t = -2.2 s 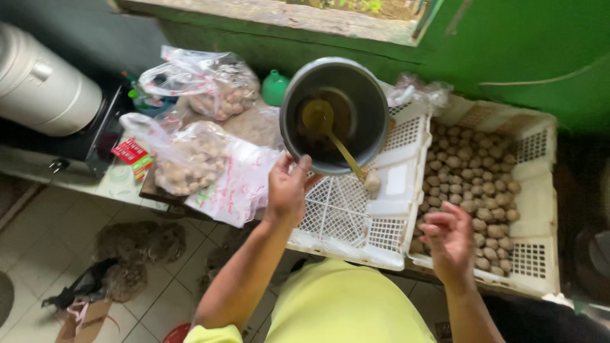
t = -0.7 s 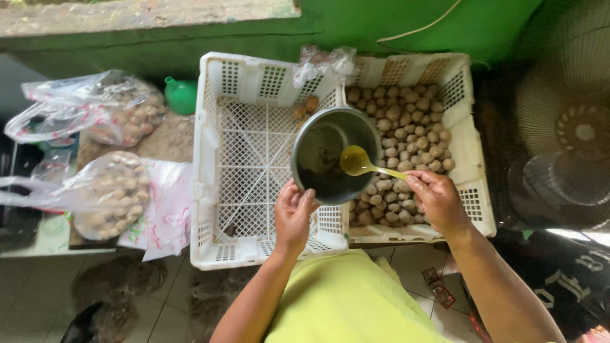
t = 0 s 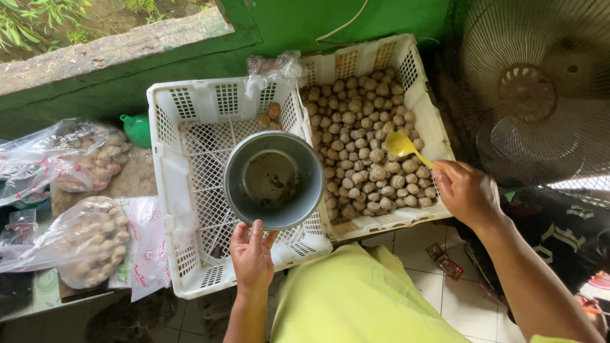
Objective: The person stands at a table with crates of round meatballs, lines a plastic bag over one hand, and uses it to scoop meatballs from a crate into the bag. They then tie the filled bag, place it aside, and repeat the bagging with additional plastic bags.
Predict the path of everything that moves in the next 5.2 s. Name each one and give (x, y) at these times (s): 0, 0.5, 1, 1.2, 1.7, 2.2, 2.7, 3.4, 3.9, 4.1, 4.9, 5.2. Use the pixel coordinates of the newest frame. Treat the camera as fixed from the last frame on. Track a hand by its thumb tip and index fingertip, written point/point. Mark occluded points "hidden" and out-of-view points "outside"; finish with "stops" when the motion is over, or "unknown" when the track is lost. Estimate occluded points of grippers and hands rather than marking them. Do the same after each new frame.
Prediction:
gray metal pot: (274, 180) (284, 178) (285, 175) (274, 179) (268, 181) (277, 184) (263, 186) (243, 181) stops
yellow plastic ladle: (412, 151) (387, 118) (305, 183) (310, 184) (357, 101) (415, 154) (260, 194) stops
crumpled clear plastic bag: (274, 71) (274, 71) (274, 71) (274, 71) (274, 71) (274, 71) (274, 71) (261, 73) (280, 179) (300, 218) (205, 300) (205, 300)
left hand: (257, 223)/(256, 221) (270, 220)/(270, 217) (276, 217)/(275, 214) (264, 222)/(261, 214) (250, 219)/(253, 220) (257, 223)/(259, 221) (243, 222)/(248, 219) (221, 205)/(228, 206) (290, 181)/(269, 160) (278, 186)/(276, 178) (343, 244)/(337, 240) (280, 230)/(275, 227)
right hand: (435, 174)/(436, 164) (416, 149)/(413, 141) (334, 185)/(330, 178) (348, 176)/(341, 177) (380, 113)/(381, 108) (438, 182)/(439, 174) (316, 218)/(315, 187) (280, 84)/(277, 74) (321, 175)/(313, 165) (358, 199)/(353, 189) (311, 221)/(301, 195) (302, 215)/(295, 199)

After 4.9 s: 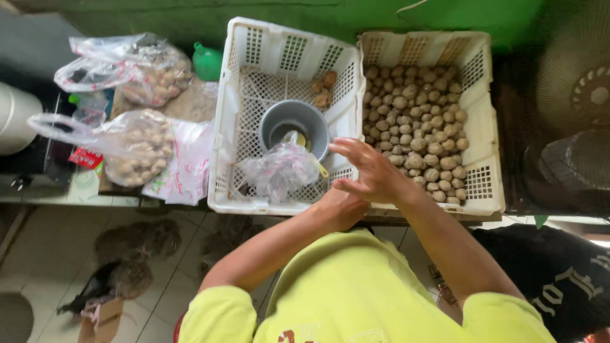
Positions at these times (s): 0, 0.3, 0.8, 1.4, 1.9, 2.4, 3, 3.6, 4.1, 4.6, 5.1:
crumpled clear plastic bag: (280, 170) (280, 170) (258, 171) (323, 147) (410, 164) (416, 85) (446, 120) (409, 147) (402, 80) (440, 163) (436, 120)
left hand: (366, 215)/(362, 211) (317, 176)/(314, 172) (294, 201)/(295, 194) (365, 250)/(377, 242) (281, 183)/(272, 172) (280, 182)/(272, 180) stops
right hand: (346, 179)/(343, 153) (335, 177)/(332, 162) (314, 165)/(308, 162) (313, 148)/(306, 131) (394, 183)/(389, 172) (389, 97)/(394, 89) (426, 126)/(430, 121) (383, 159)/(383, 151) (370, 90)/(374, 81) (420, 171)/(422, 170) (405, 103)/(409, 109)

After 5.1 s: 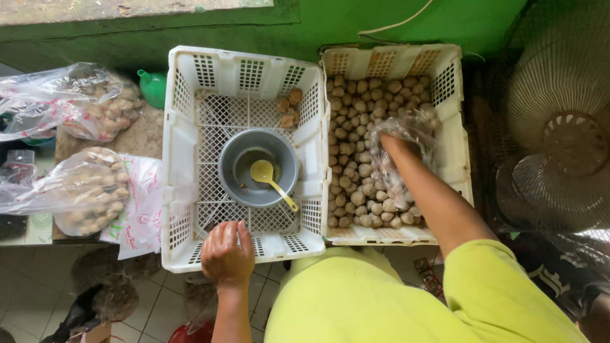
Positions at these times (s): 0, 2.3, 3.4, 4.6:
yellow plastic ladle: (271, 181) (271, 181) (271, 181) (259, 176)
crumpled clear plastic bag: (404, 148) (446, 178) (368, 193) (404, 143)
left hand: (241, 223)/(235, 223) (249, 222)/(241, 225) (332, 251)/(330, 223) (281, 207)/(283, 195)
right hand: (375, 117)/(380, 121) (440, 175)/(440, 177) (353, 217)/(347, 216) (382, 132)/(378, 127)

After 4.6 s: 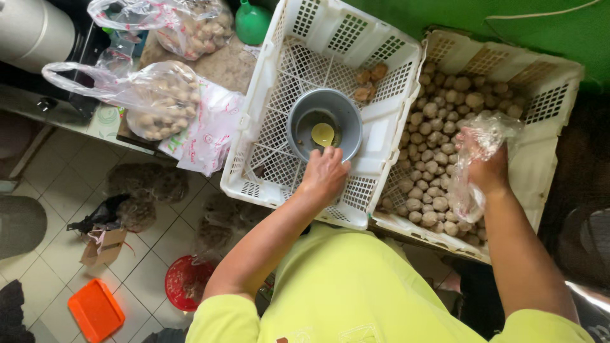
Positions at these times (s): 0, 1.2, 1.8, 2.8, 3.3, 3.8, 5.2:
gray metal pot: (324, 125) (328, 154) (327, 155) (326, 155) (327, 155) (328, 154) (326, 164)
yellow plastic ladle: (324, 139) (310, 146) (315, 145) (316, 144) (319, 145) (319, 144) (315, 147)
crumpled clear plastic bag: (484, 152) (377, 136) (433, 141) (439, 94) (432, 185) (475, 150) (438, 192)
left hand: (336, 176)/(341, 165) (299, 150)/(300, 143) (301, 157)/(306, 143) (301, 155)/(305, 142) (307, 158)/(310, 146) (305, 154)/(310, 144) (299, 151)/(299, 150)
right hand: (465, 134)/(461, 128) (360, 156)/(358, 153) (407, 132)/(414, 124) (412, 83)/(421, 84) (421, 199)/(415, 183) (455, 144)/(462, 148) (422, 208)/(430, 208)

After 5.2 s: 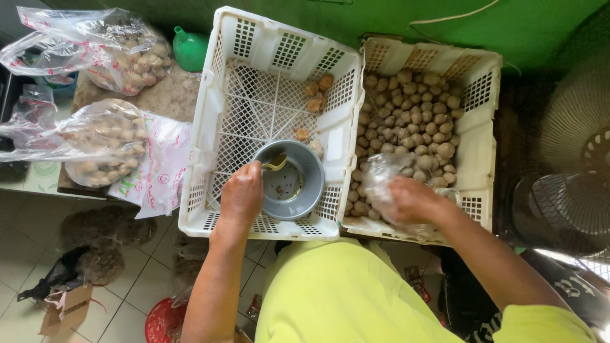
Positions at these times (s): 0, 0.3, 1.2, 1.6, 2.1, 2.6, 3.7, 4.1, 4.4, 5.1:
yellow plastic ladle: (274, 165) (274, 165) (298, 185) stops
crumpled clear plastic bag: (398, 189) (394, 146) (443, 182) (446, 184) (428, 145) (475, 199) (448, 190) (414, 184) (417, 160) (409, 113)
left hand: (258, 172)/(257, 171) (257, 172)/(256, 169) (400, 224)/(399, 172) (373, 217)/(374, 184) (387, 220)/(391, 212) (342, 247)/(344, 225) (297, 214)/(287, 203) (296, 214)/(286, 204) (294, 214)/(284, 205) (292, 209)/(280, 204)
right hand: (387, 206)/(394, 205) (375, 165)/(376, 150) (445, 162)/(460, 144) (477, 152)/(494, 142) (463, 106)/(467, 105) (443, 183)/(453, 184) (431, 199)/(429, 183) (409, 180)/(394, 157) (393, 158)/(391, 130) (384, 113)/(392, 88)

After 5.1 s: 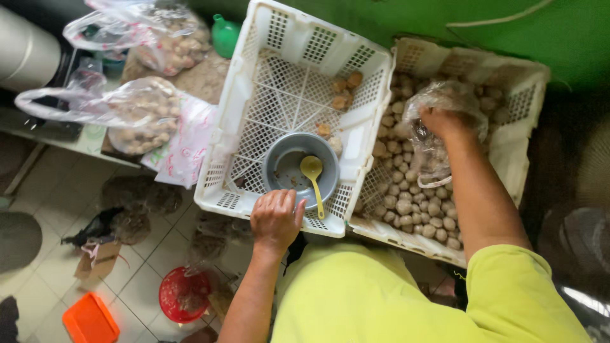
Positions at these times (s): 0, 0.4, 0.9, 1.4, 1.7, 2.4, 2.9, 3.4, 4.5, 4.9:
crumpled clear plastic bag: (441, 122) (416, 157) (435, 155) (470, 210) (454, 209) (433, 116) (419, 147) (457, 174) (386, 150) (393, 20)
left hand: (304, 202)/(293, 195) (301, 198)/(290, 193) (308, 203)/(296, 200) (302, 203)/(299, 186) (345, 234)/(348, 208) (306, 210)/(302, 198) (305, 202)/(298, 195) (401, 217)/(392, 174) (358, 205)/(357, 194) (251, 168)/(239, 153)
right hand: (415, 119)/(427, 93) (384, 170)/(390, 155) (392, 166)/(402, 155) (456, 209)/(449, 195) (477, 201)/(485, 192) (414, 114)/(428, 105) (393, 155)/(396, 148) (484, 157)/(491, 158) (404, 131)/(410, 116) (403, 41)/(416, 20)

